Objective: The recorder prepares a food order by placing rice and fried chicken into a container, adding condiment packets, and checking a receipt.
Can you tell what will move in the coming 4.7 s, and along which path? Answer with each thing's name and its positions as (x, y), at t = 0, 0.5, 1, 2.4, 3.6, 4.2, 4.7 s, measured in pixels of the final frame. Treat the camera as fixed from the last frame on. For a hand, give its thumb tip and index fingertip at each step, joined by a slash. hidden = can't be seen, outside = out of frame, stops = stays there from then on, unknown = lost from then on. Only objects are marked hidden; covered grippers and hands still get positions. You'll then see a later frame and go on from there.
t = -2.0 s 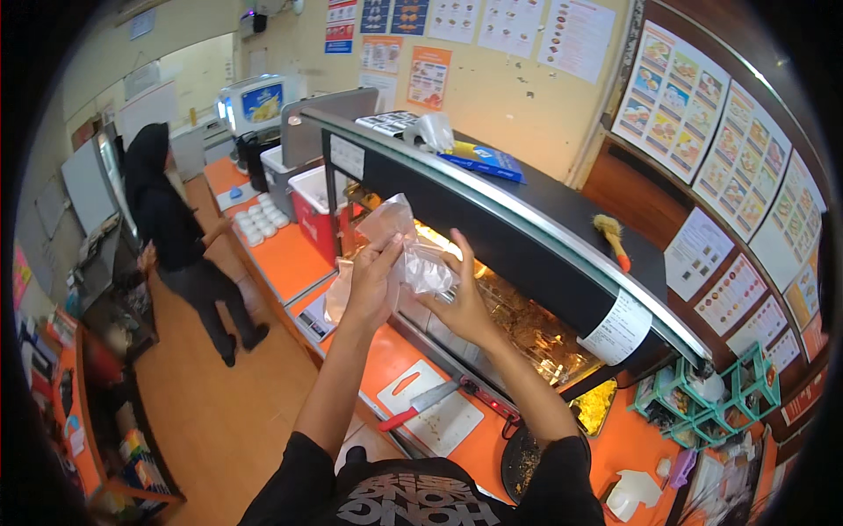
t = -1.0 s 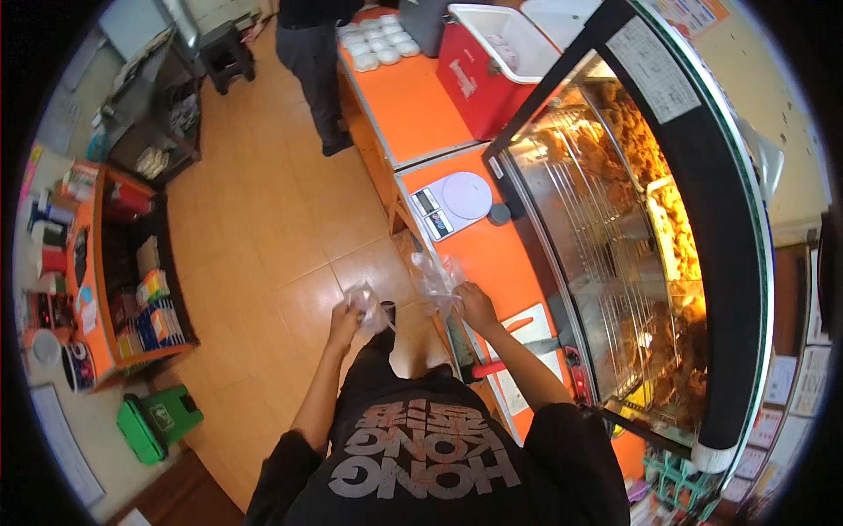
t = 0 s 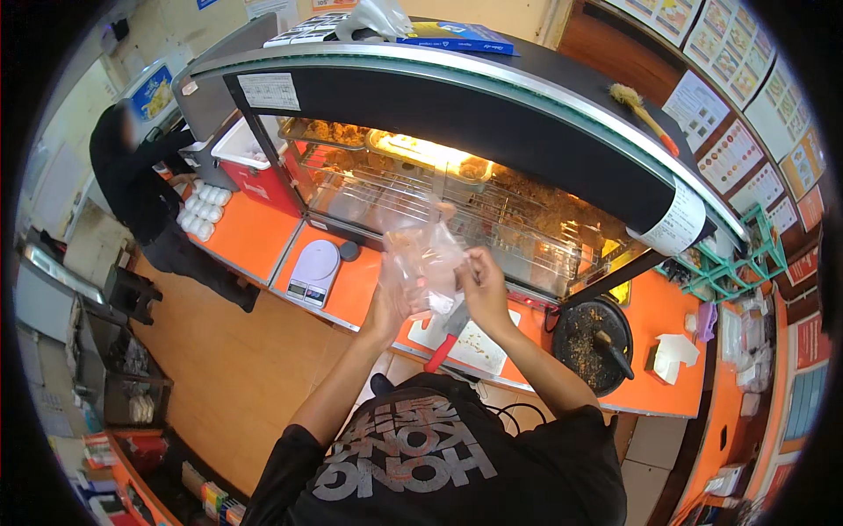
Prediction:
clear plastic glove: (432, 270) (506, 233) (593, 291) (468, 410) (427, 505) (419, 516) (439, 524)
bunch of clear plastic gloves: (411, 256) (422, 250) hidden (571, 84) stops
left hand: (391, 260)/(417, 255) (403, 249)/(400, 234) outside (471, 419)/(463, 384) (384, 506)/(391, 502) (417, 522)/(410, 515) (427, 521)/(423, 524)
right hand: (461, 262)/(461, 260) (527, 248)/(518, 238) (626, 309)/(615, 318) (486, 388)/(484, 378) (449, 493)/(446, 491) (422, 510)/(433, 505) (438, 519)/(444, 516)

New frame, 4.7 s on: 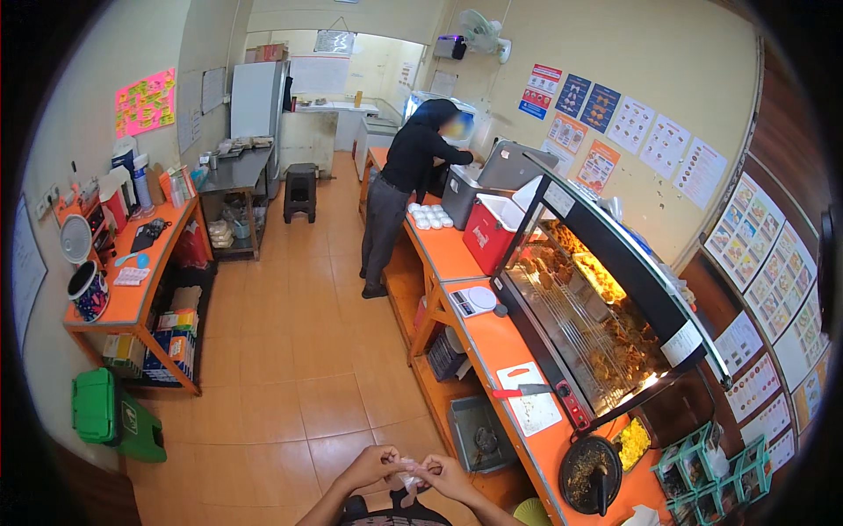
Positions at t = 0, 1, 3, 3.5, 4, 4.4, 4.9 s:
clear plastic glove: (408, 479) (431, 478) (406, 461) (416, 466) (417, 466) (419, 461) hidden
left hand: (403, 468)/(396, 469) (418, 480)/(442, 464) (414, 493)/(408, 494) (436, 506)/(424, 509) (445, 507)/(432, 508) (447, 507)/(435, 507) (470, 481)/(458, 493)
right hand: (417, 472)/(423, 474) (418, 483)/(415, 475) (398, 454)/(377, 439) (429, 439)/(404, 438) (439, 440)/(400, 439) (444, 440)/(407, 435) (513, 444)/(507, 456)

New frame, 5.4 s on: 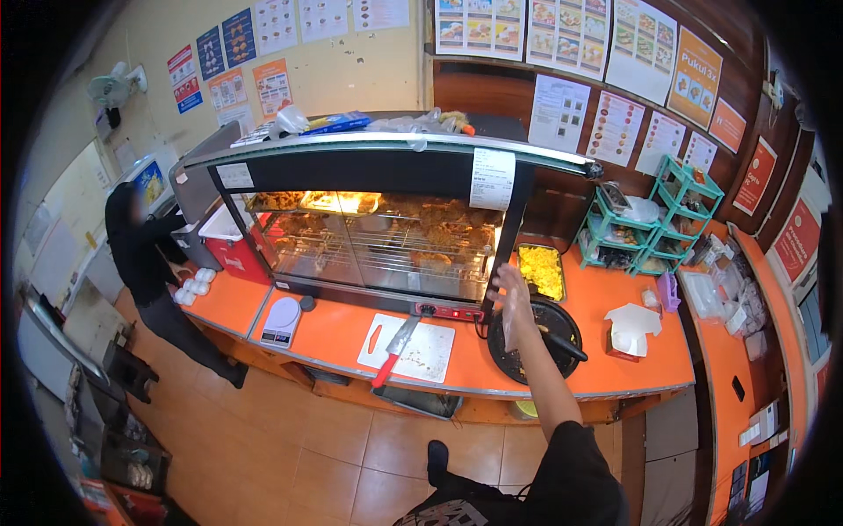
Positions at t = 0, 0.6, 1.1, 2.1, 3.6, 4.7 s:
black stone pestle: (562, 345) (562, 345) (562, 345) (562, 345) (562, 345) (524, 350)
sliding glass door: (424, 250) (417, 248) (375, 246) stops
left hand: (411, 502)/(410, 503) (390, 473)/(394, 475) (383, 491)/(378, 483) (372, 479)/(377, 480) outside/(442, 525) (446, 506)/(450, 506)
right hand: (507, 272)/(501, 270) (437, 288)/(460, 268) (449, 273)/(453, 265) (456, 275)/(458, 262) (532, 360)/(530, 339) (525, 360)/(525, 338)

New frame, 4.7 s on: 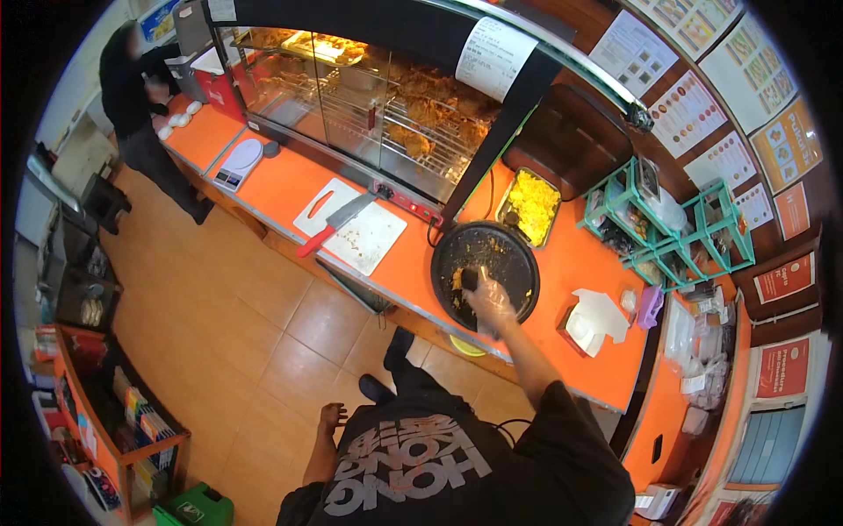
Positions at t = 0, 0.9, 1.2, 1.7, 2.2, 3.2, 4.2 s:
fried chicken piece: (460, 280) (460, 280) (460, 280) (460, 280) (464, 280) (580, 324) (588, 339)
black stone pestle: (472, 281) (485, 268) (489, 280) (500, 266) (519, 283) stops
left hand: (338, 407)/(343, 407) (336, 416)/(340, 417) (333, 412)/(338, 413) (319, 406)/(326, 408) (318, 395)/(323, 396) (374, 408)/(377, 409) (392, 381)/(395, 382)
right hand: (466, 293)/(478, 270) (480, 280)/(500, 258) (481, 286)/(496, 267) (486, 276)/(504, 266) (454, 287)/(459, 270) (587, 313)/(579, 310) (516, 304)/(515, 305)

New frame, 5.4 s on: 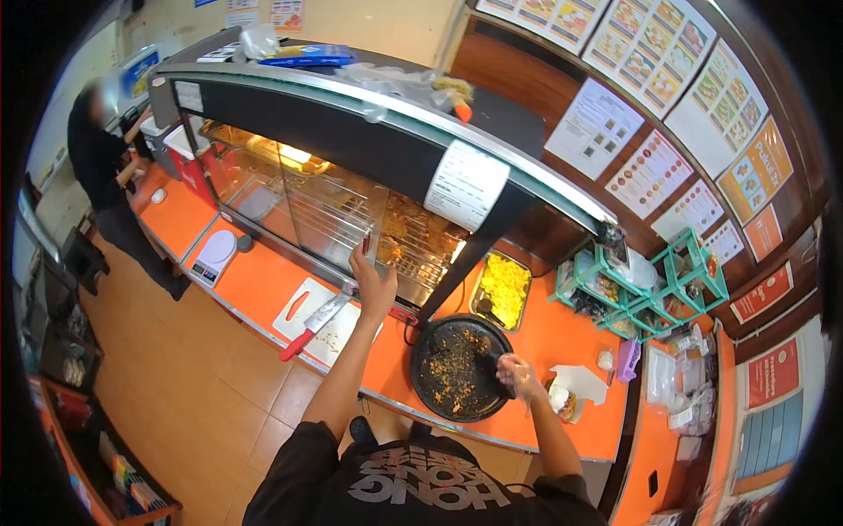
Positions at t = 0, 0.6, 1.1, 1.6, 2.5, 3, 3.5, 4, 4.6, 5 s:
small black scoop: (486, 306) (480, 307) (501, 287) (506, 298) (518, 322) (562, 390) (558, 391) (544, 398) (558, 365) (486, 303)
portion of yellow scrambled egg: hidden hidden hidden hidden (522, 319) (562, 387) (552, 393) stops
sliding glass door: (332, 221) (384, 254) hidden hidden hidden hidden hidden hidden hidden hidden
left hand: (390, 268)/(362, 243) (422, 322)/(409, 286) (361, 476)/(357, 476) (352, 463)/(355, 465) (343, 468)/(345, 466) (335, 429)/(333, 432) (349, 430)/(347, 433) (349, 437)/(348, 440) (344, 435)/(342, 436) (345, 452)/(345, 451)
right hand: (505, 359)/(501, 359) (485, 315)/(485, 304) (497, 299)/(499, 281) (486, 304)/(499, 291) (522, 316)/(512, 321) (557, 387)/(564, 388) (553, 399)/(562, 386) (550, 404)/(551, 401) (565, 370)/(562, 366) (496, 309)/(493, 305)

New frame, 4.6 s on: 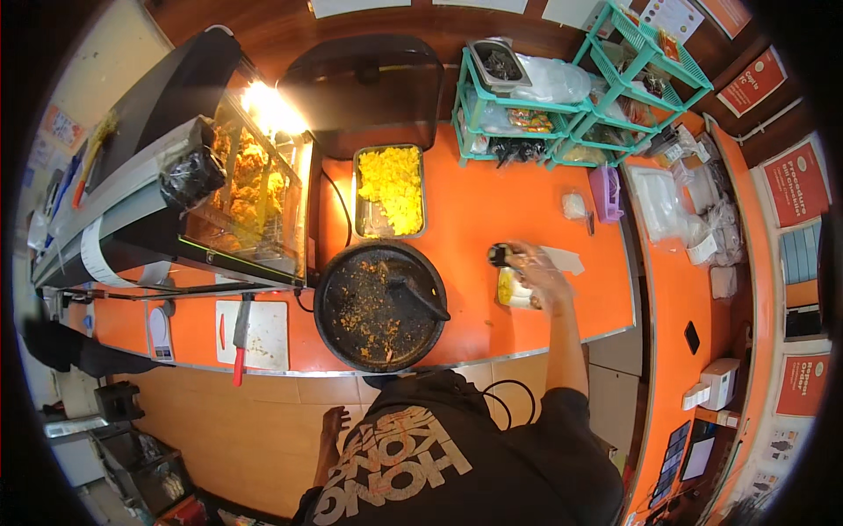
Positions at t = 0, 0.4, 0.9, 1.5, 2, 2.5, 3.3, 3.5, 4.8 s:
clear plastic glove: hidden hidden hidden (380, 307) (374, 307) (394, 295) (363, 294) stops
paper receipt: (99, 254) (99, 254) (99, 254) (99, 254) (99, 254) (99, 254) (123, 256) (197, 346) (497, 303)
small black scoop: (499, 255) (389, 213) (378, 220) stops
left hand: (341, 405)/(344, 404) (350, 418)/(354, 415) (362, 372)/(376, 369) (400, 364)/(359, 331) (366, 333)/(371, 307) (366, 290)/(400, 285) (342, 345)/(361, 354) (315, 393)/(339, 400) (491, 295)/(490, 299)
right hand: (510, 259)/(507, 253) (399, 216)/(399, 210) (389, 219)/(383, 218) (403, 292)/(419, 267) (360, 270)/(387, 245) (379, 287)/(401, 264) (183, 269)/(193, 235) (254, 336)/(272, 325) (613, 242)/(610, 244)

